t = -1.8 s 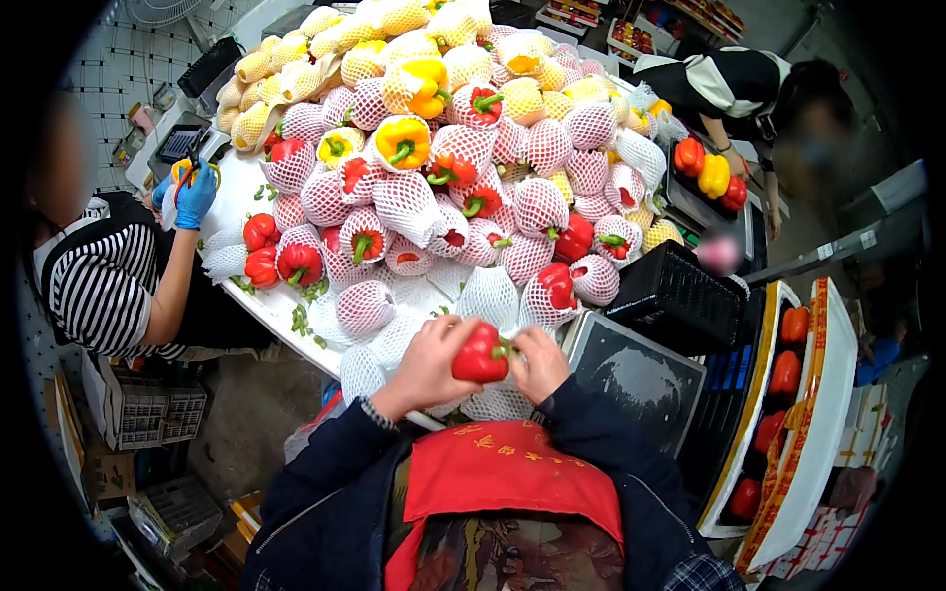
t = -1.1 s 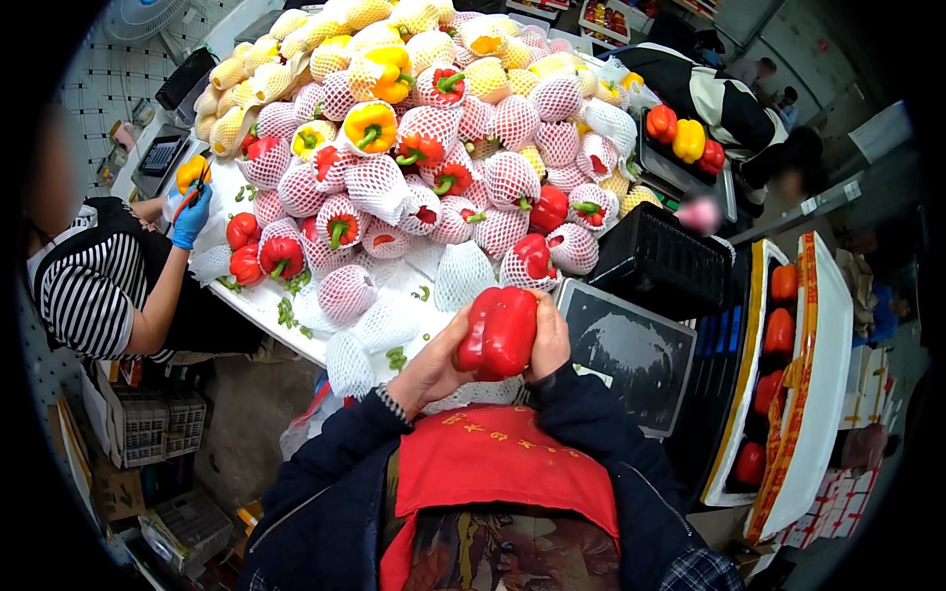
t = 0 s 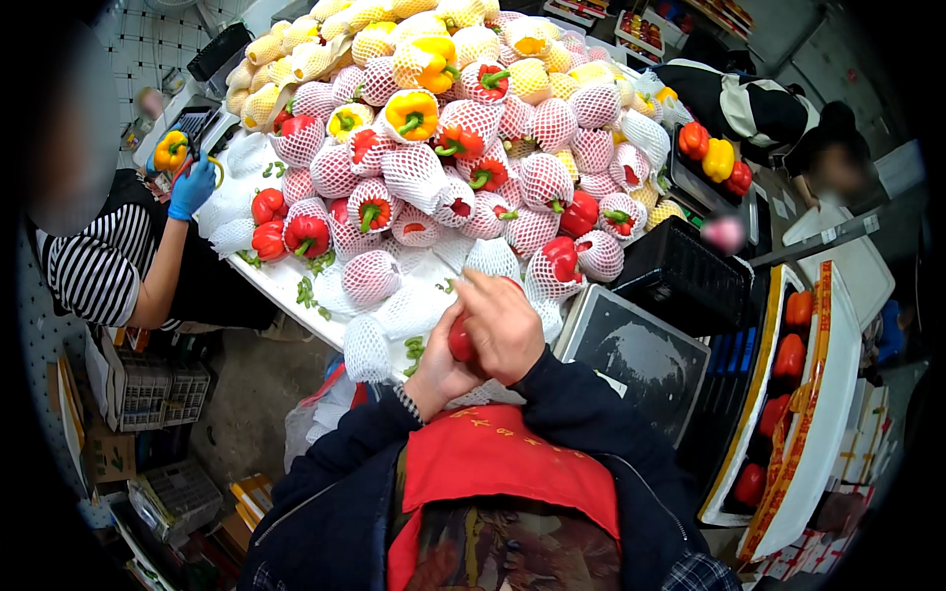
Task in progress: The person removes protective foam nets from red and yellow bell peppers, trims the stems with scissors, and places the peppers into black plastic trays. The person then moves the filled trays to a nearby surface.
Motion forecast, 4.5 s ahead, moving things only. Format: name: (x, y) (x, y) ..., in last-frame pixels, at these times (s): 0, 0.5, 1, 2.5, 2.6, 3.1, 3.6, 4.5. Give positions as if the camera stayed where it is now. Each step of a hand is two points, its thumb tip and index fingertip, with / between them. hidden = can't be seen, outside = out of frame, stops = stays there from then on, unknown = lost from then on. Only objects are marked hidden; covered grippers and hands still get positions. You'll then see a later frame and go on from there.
dark red bell pepper: (463, 338) (468, 308) (480, 345) (493, 325) (490, 325) (503, 364) (517, 324) (656, 362)
left hand: (451, 297)/(489, 299) (434, 292)/(499, 304) (452, 319)/(472, 280) (503, 371)/(474, 285) (504, 372)/(471, 287) (487, 362)/(526, 337) (483, 292)/(539, 311) (557, 342)/(558, 343)
right hand: (474, 314)/(464, 279) (548, 278)/(540, 273) (485, 361)/(498, 283) (532, 313)/(529, 275) (518, 321)/(521, 279) (521, 317)/(499, 299) (569, 338)/(563, 323) (658, 386)/(675, 344)

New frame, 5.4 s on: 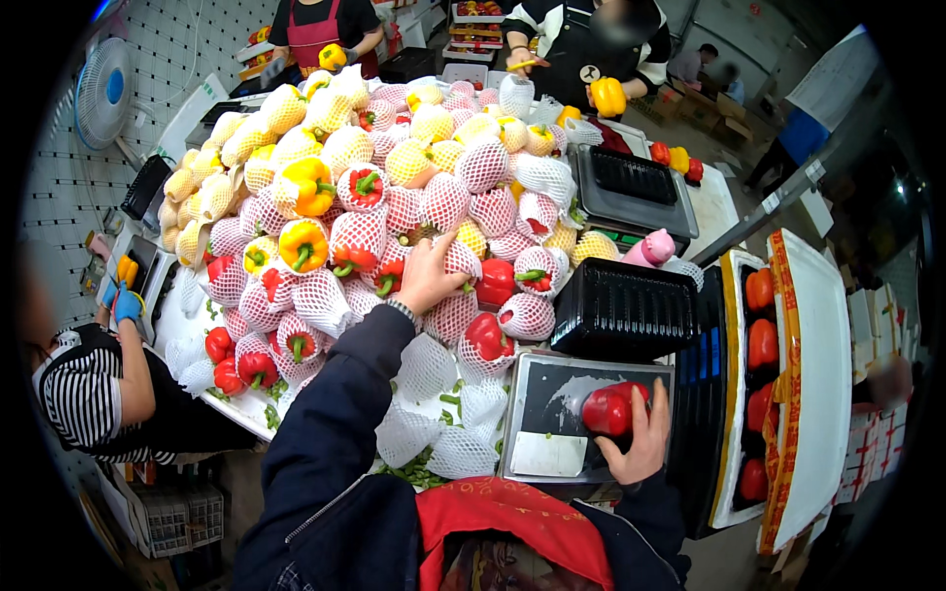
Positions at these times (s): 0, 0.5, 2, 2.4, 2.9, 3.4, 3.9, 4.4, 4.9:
bright red bell pepper: (457, 267) (467, 373) (372, 395) (388, 406) (398, 430) (376, 418) (433, 426) (429, 422) (455, 433)
white foam net: (458, 263) (472, 369) (456, 402) hidden hidden hidden hidden hidden hidden
left hand: (464, 275)/(453, 233) (451, 369)/(456, 337) (363, 414)/(376, 373) (372, 433)/(390, 385) (389, 422)/(400, 392) (342, 391)/(398, 392) (449, 466)/(407, 379) (412, 403)/(430, 393) (424, 402)/(464, 402)
right hand: (610, 440)/(636, 396) (466, 402)/(509, 336) (501, 408)/(490, 372) (433, 415)/(428, 408) (434, 434)/(439, 425) (447, 420)/(449, 376) (444, 460)/(461, 377) (467, 412)/(493, 367) (524, 395)/(505, 387)

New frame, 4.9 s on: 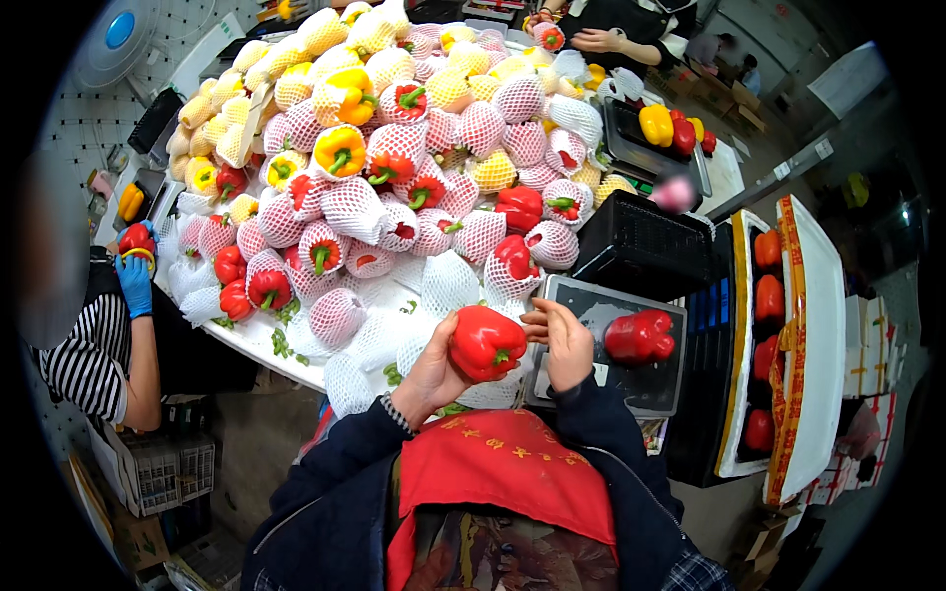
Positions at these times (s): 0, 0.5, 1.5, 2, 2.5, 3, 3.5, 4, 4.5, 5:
bright red bell pepper: (488, 343) (594, 324) stops
yellow bell pepper: (340, 152) (340, 152) (334, 155) (344, 217) (442, 313) (434, 331) (435, 352) (431, 338) (426, 339) (498, 347)
white foam net: (321, 167) (321, 167) (321, 168) (330, 193) (364, 275) hidden hidden hidden hidden hidden
left hand: (454, 313)/(491, 318) (596, 349)/(602, 300) (465, 346)/(466, 335) (344, 254)/(325, 223) (373, 275)/(347, 247) (419, 332)/(430, 289) (412, 321)/(441, 317) (420, 322)/(427, 312) (409, 317)/(425, 312) (402, 316)/(389, 287)
right hand: (552, 312)/(533, 305) (619, 363)/(608, 350) (349, 185)/(343, 164) (381, 259)/(374, 243) (496, 299)/(479, 307) (481, 331)/(475, 326) (468, 367)/(470, 353) (462, 351)/(468, 342) (470, 360)/(466, 303) (482, 394)/(511, 308)

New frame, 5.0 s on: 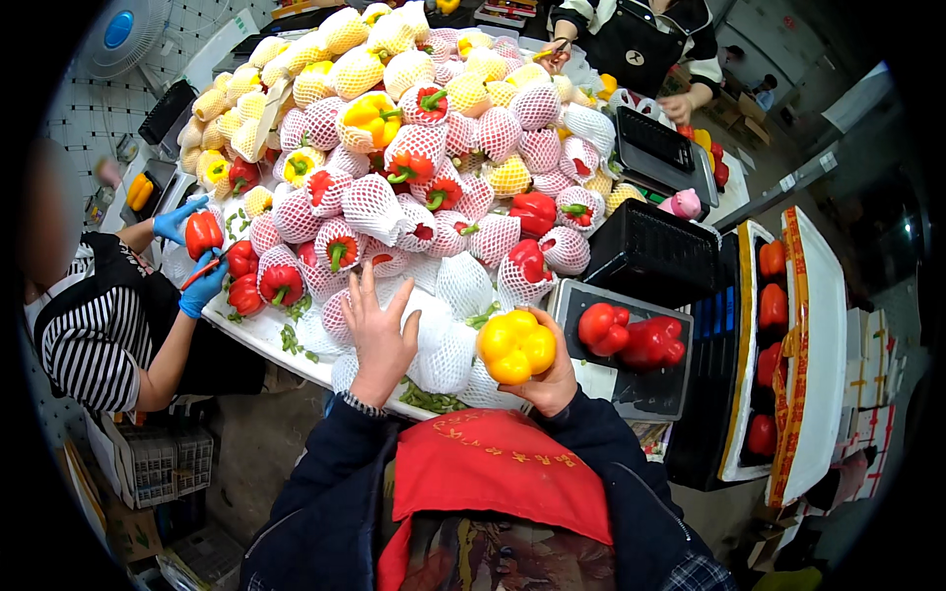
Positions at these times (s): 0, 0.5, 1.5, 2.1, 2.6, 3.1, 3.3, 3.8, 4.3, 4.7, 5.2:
bright red bell pepper: (603, 328) (603, 328) (603, 328) (603, 328) (603, 328) (603, 328) (603, 328) (603, 328) (595, 324) (589, 321) (506, 357)
yellow bell pepper: (516, 347) (530, 356) (520, 372) (683, 403) (683, 381) stops
black plastic tray: hidden hidden hidden (666, 252) (666, 252) (661, 244) (663, 244) (671, 242) (526, 288) (486, 299) (547, 328)
left hand: (419, 314)/(408, 284) (491, 323)/(521, 318) (494, 319)/(522, 329) (549, 370)/(549, 376) (551, 371)/(551, 380) (531, 366)/(531, 373) (515, 365)/(518, 373) (505, 361)/(509, 369) (463, 317)/(474, 303) (432, 314)/(443, 305) (457, 350)/(488, 337)
right hand: (497, 394)/(528, 310) (514, 401)/(534, 325) (502, 406)/(534, 342) (651, 418)/(700, 389) (671, 391)/(694, 356) (669, 275)/(672, 272) (668, 277)/(672, 273) (681, 266)/(684, 264) (598, 342)/(604, 322) (587, 343)/(587, 309) (494, 391)/(534, 337)

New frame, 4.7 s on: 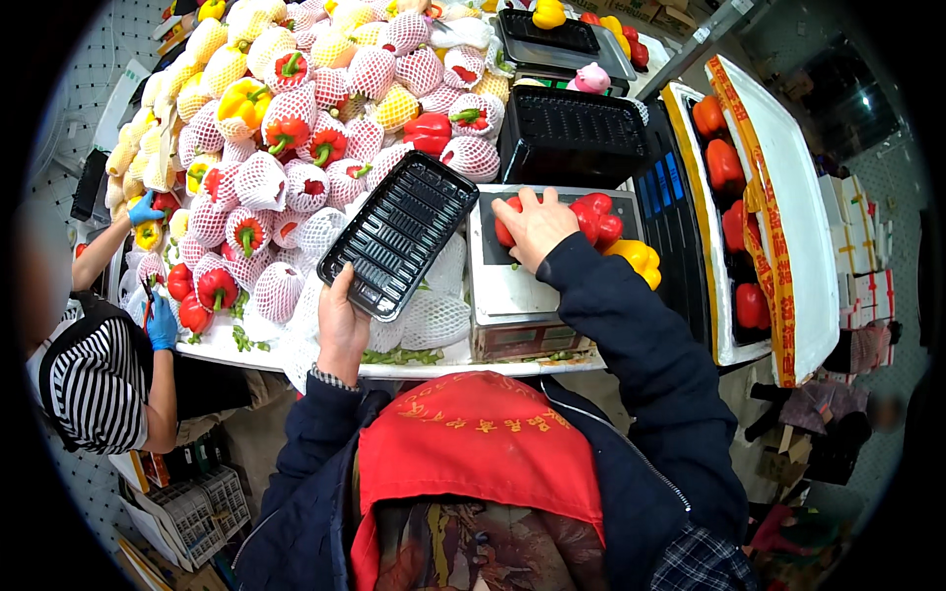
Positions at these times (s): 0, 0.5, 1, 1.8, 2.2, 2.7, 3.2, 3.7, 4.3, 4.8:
dark red bell pepper: (596, 220) (596, 220) (596, 220) (596, 220) (596, 220) (570, 227) (591, 263) (523, 263) (767, 128) (810, 126)
bright red bell pepper: (511, 223) (406, 282) (391, 289) (381, 311) (402, 310) (392, 311) (406, 308) (411, 300) (637, 103) (755, 75)
yellow bell pepper: (636, 262) (636, 262) (636, 262) (594, 292) (457, 276) (449, 285) (463, 287) (468, 283) (717, 114) (787, 103)
black plastic tray: (399, 233) (452, 241) (446, 242) (440, 275) (463, 289) (464, 284) (473, 288) (472, 319) (716, 164) (784, 126)
left hand: (346, 265)/(356, 253) (360, 289)/(398, 269) (375, 300)/(379, 273) (356, 316)/(370, 293) (371, 311)/(396, 288) (359, 314)/(387, 290) (377, 307)/(398, 286) (382, 293)/(404, 280) (590, 73)/(593, 83) (758, 52)/(742, 64)
right hand: (517, 247)/(504, 211) (412, 322)/(424, 250) (415, 329)/(408, 277) (594, 320)/(619, 272) (476, 340)/(476, 284) (565, 220)/(586, 190) (582, 292)/(623, 244) (523, 274)/(547, 242) (760, 129)/(756, 113) (811, 120)/(803, 119)

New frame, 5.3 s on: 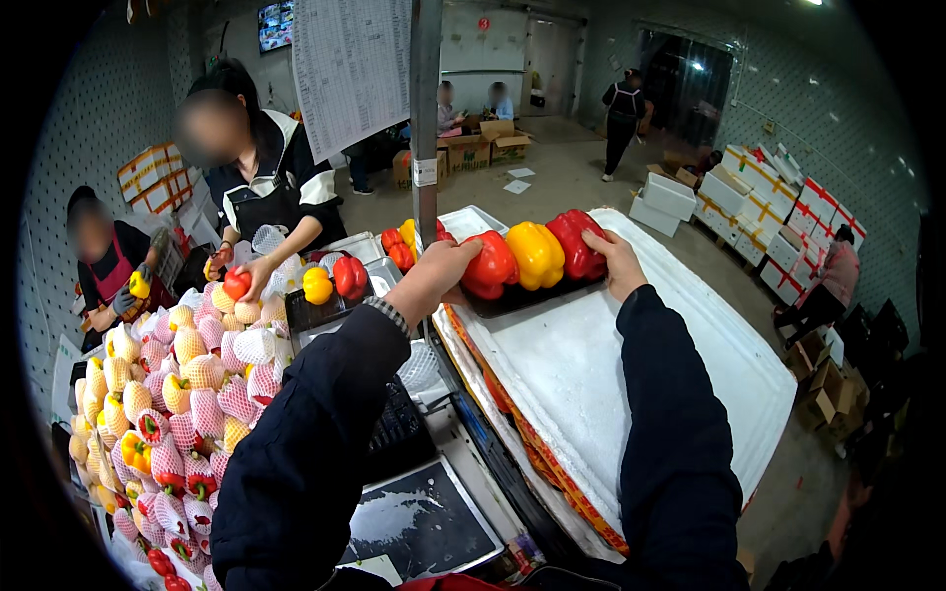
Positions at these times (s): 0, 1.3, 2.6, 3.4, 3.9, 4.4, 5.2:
dark red bell pepper: (578, 244) (536, 268) stops
bright red bell pepper: (488, 264) (454, 296) stops
yellow bell pepper: (535, 254) (498, 283) stops
black plastic tray: (535, 297) (476, 340) stops
red bell pepper: (276, 442) (276, 442) (263, 537) (261, 572) (237, 575) (277, 572) (319, 548)
white foam net: (271, 432) (271, 432) (215, 552) (213, 552) (213, 552) (213, 552) hidden
left hand: (478, 242)/(469, 258) (315, 587)/(322, 581) (232, 556)/(204, 536) (253, 568)/(255, 546) (214, 557)/(238, 550) (256, 548)/(292, 543) (197, 463)/(166, 446)
right hand: (586, 231)/(584, 230) (269, 485)/(266, 476) (275, 522)/(264, 515) (291, 579)/(296, 574) outside (294, 590)/(258, 548) (323, 556)/(309, 536)

